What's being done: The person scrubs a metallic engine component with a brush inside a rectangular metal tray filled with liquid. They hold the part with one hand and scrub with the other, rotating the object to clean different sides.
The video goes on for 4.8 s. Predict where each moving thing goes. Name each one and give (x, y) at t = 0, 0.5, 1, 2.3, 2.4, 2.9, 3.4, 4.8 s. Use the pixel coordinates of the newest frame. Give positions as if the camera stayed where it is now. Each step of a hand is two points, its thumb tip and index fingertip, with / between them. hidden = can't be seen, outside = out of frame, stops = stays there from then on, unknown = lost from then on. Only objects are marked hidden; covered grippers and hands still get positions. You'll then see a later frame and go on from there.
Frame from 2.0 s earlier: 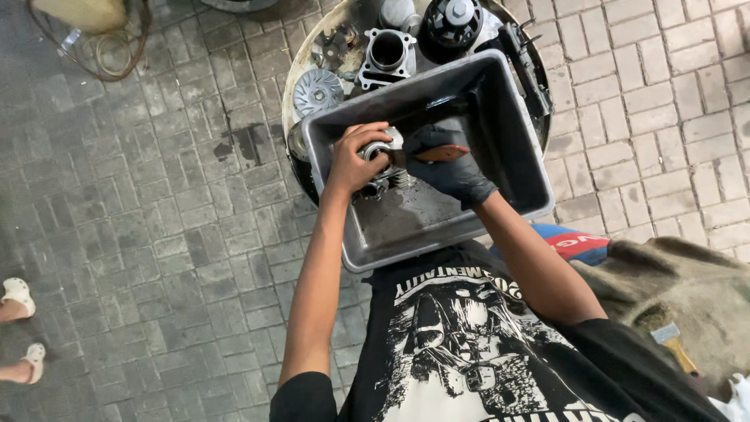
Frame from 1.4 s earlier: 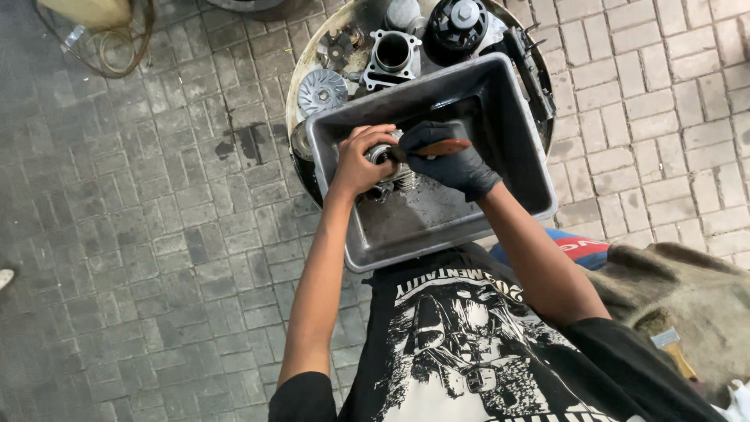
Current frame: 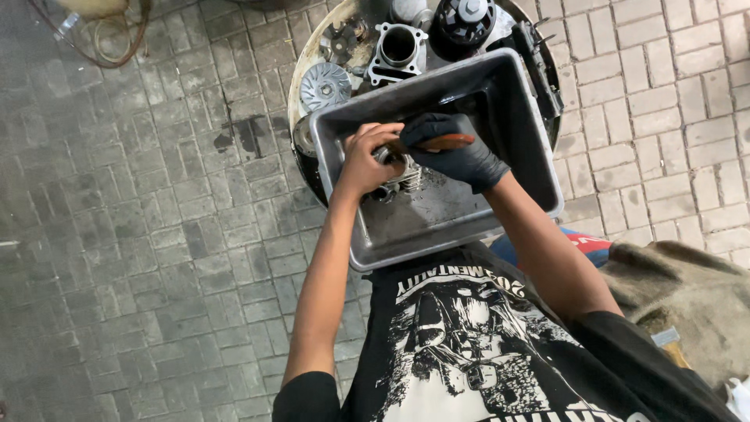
finned metal cylinder head: (393, 169) (394, 163) (391, 158) (390, 156) stops
brush with orange-red handle: (434, 143) (451, 146) (471, 103) (465, 116) (472, 103) (459, 137) (445, 153) (431, 175)
left hand: (401, 169)/(403, 148) (398, 164)/(403, 144) (394, 153)/(396, 136) (392, 147)/(394, 132) (392, 146)/(394, 131) (389, 142)/(392, 128) stops
right hand: (399, 160)/(402, 140) (416, 156)/(424, 134) (448, 113)/(456, 108) (457, 117)/(465, 110) (455, 118)/(465, 111) (426, 137)/(429, 127) (415, 142)/(422, 134) (414, 160)/(408, 150)

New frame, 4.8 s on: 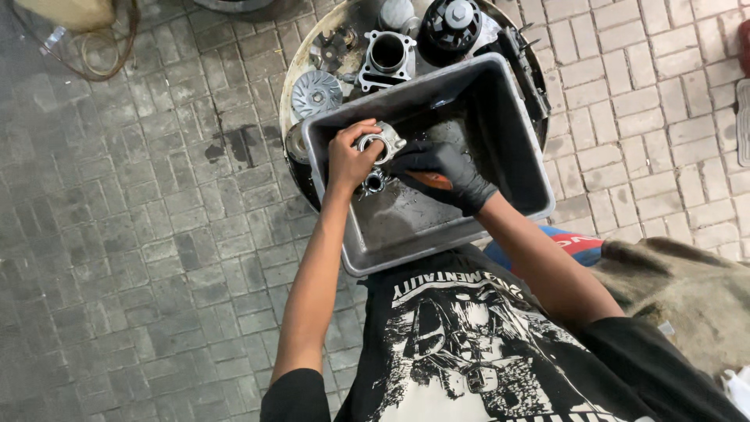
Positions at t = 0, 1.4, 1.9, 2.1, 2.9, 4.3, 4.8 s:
brush with orange-red handle: (424, 177) (433, 144) (423, 165) (443, 135) (466, 120) (442, 155) (449, 140)
right hand: (407, 163)/(400, 152) (408, 154)/(410, 150) (401, 158)/(403, 146) (421, 140)/(424, 128) (441, 128)/(448, 116) (414, 145)/(422, 134) (412, 143)/(422, 133)

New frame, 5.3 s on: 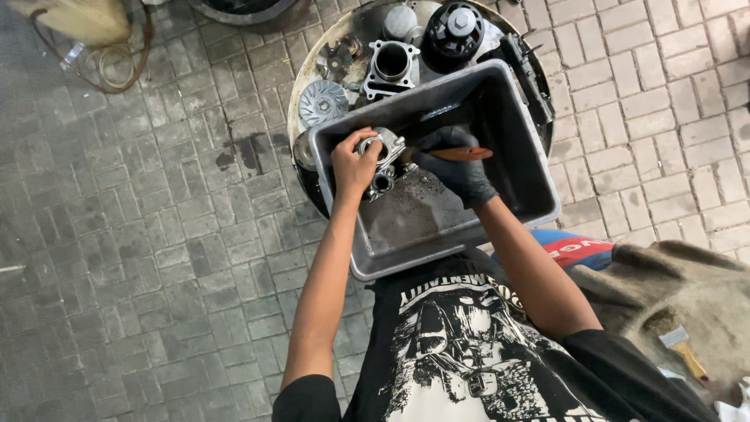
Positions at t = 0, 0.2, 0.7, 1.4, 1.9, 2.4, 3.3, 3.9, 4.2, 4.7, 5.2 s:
finned metal cylinder head: (384, 162) (388, 161) (392, 158) (392, 163) (404, 167) stops
brush with orange-red handle: (449, 154) (455, 146) (454, 123) (468, 152) (455, 164) (454, 172) (448, 172) (450, 173) (458, 169) (450, 185) (459, 174)
left hand: (379, 142)/(377, 133) (379, 142)/(377, 132) (387, 138)/(375, 134) (391, 145)/(369, 137) (406, 159)/(382, 139) (405, 156)/(384, 140) (406, 158)/(383, 142) (410, 161)/(387, 142) (404, 158)/(382, 142) stops
right hand: (416, 151)/(427, 142) (424, 144)/(433, 135) (432, 128)/(438, 114) (425, 152)/(433, 145) (422, 163)/(432, 155) (424, 170)/(432, 156) (430, 158)/(439, 150) (418, 180)/(426, 166) (422, 187)/(429, 169) (419, 201)/(425, 176) (423, 171)/(430, 160)

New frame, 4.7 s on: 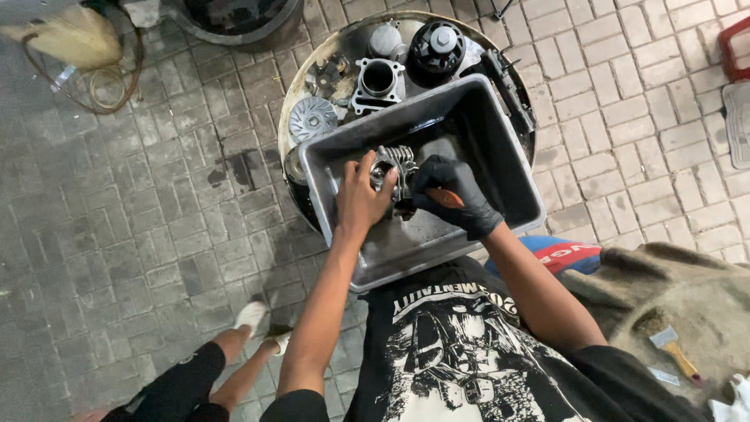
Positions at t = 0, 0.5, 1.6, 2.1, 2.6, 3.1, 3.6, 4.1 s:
brush with orange-red handle: (437, 196) (445, 185) (455, 164) (449, 162) (442, 166) (445, 142) (444, 125) (455, 178)
left hand: (394, 173)/(373, 156) (391, 171)/(371, 155) (396, 172)/(375, 155) (392, 170)/(373, 154) (391, 169)/(372, 153) (375, 159)/(363, 151) stops
right hand: (409, 212)/(413, 188) (410, 183)/(416, 172) (419, 175)/(424, 162) (417, 177)/(424, 153) (416, 181)/(414, 168) (429, 158)/(431, 138) (427, 145)/(434, 135) (422, 187)/(424, 171)

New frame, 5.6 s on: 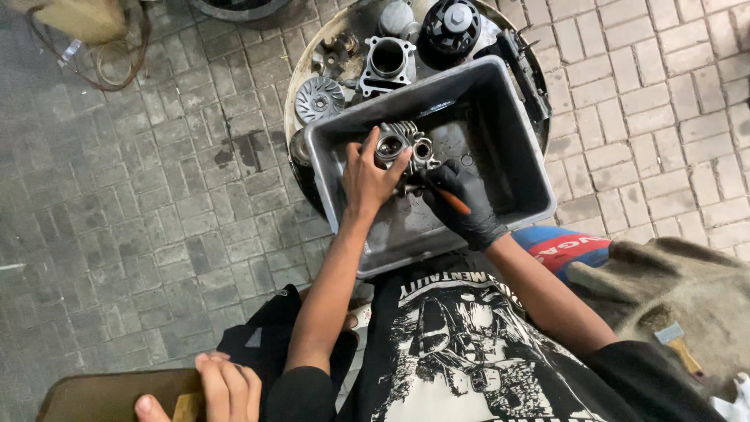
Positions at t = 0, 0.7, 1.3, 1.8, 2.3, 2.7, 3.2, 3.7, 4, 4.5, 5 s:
brush with orange-red handle: (444, 195) (451, 192) (455, 189) (448, 203) (469, 184) (459, 187) (462, 182) (469, 185) (461, 194) (483, 185) (489, 151)
right hand: (428, 182)/(426, 177) (425, 187)/(426, 181) (428, 181)/(430, 173) (437, 191)/(430, 184) (446, 172)/(445, 163) (432, 170)/(432, 165) (435, 179)/(442, 169) (437, 171)/(448, 159) (435, 180)/(447, 163) (439, 172)/(448, 163) (447, 154)/(451, 141)

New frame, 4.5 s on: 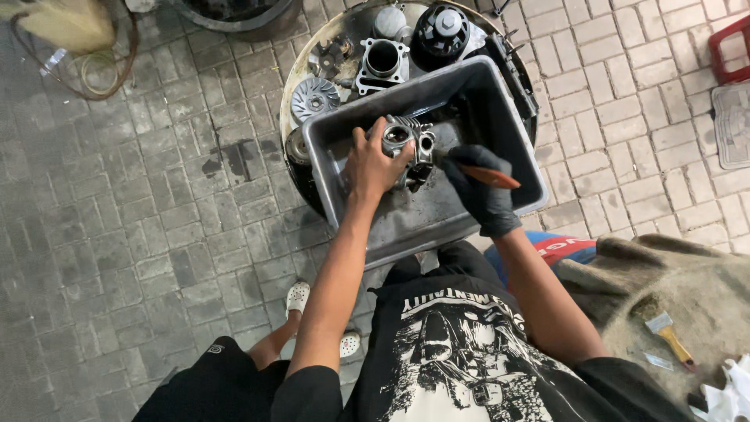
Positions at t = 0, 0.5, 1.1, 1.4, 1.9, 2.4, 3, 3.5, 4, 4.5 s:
finned metal cylinder head: (409, 151) (402, 149) (394, 147) (394, 149) (400, 149) stops
brush with orange-red handle: (479, 173) (484, 140) (468, 108) (456, 109) (463, 138) (452, 151) stops
left hand: (414, 147)/(383, 120) (404, 143)/(380, 119) (383, 128)/(365, 121) (390, 133)/(369, 121) (402, 140)/(378, 121) (414, 143)/(381, 119) (409, 143)/(378, 122) stops
right hand: (436, 163)/(445, 153) (444, 144)/(447, 133) (450, 103)/(455, 100) (440, 110)/(447, 108) (433, 134)/(436, 130) (433, 138)/(436, 131) (431, 139)/(434, 129) (434, 141)/(439, 128) (441, 140)/(447, 124) (441, 143)/(448, 124)

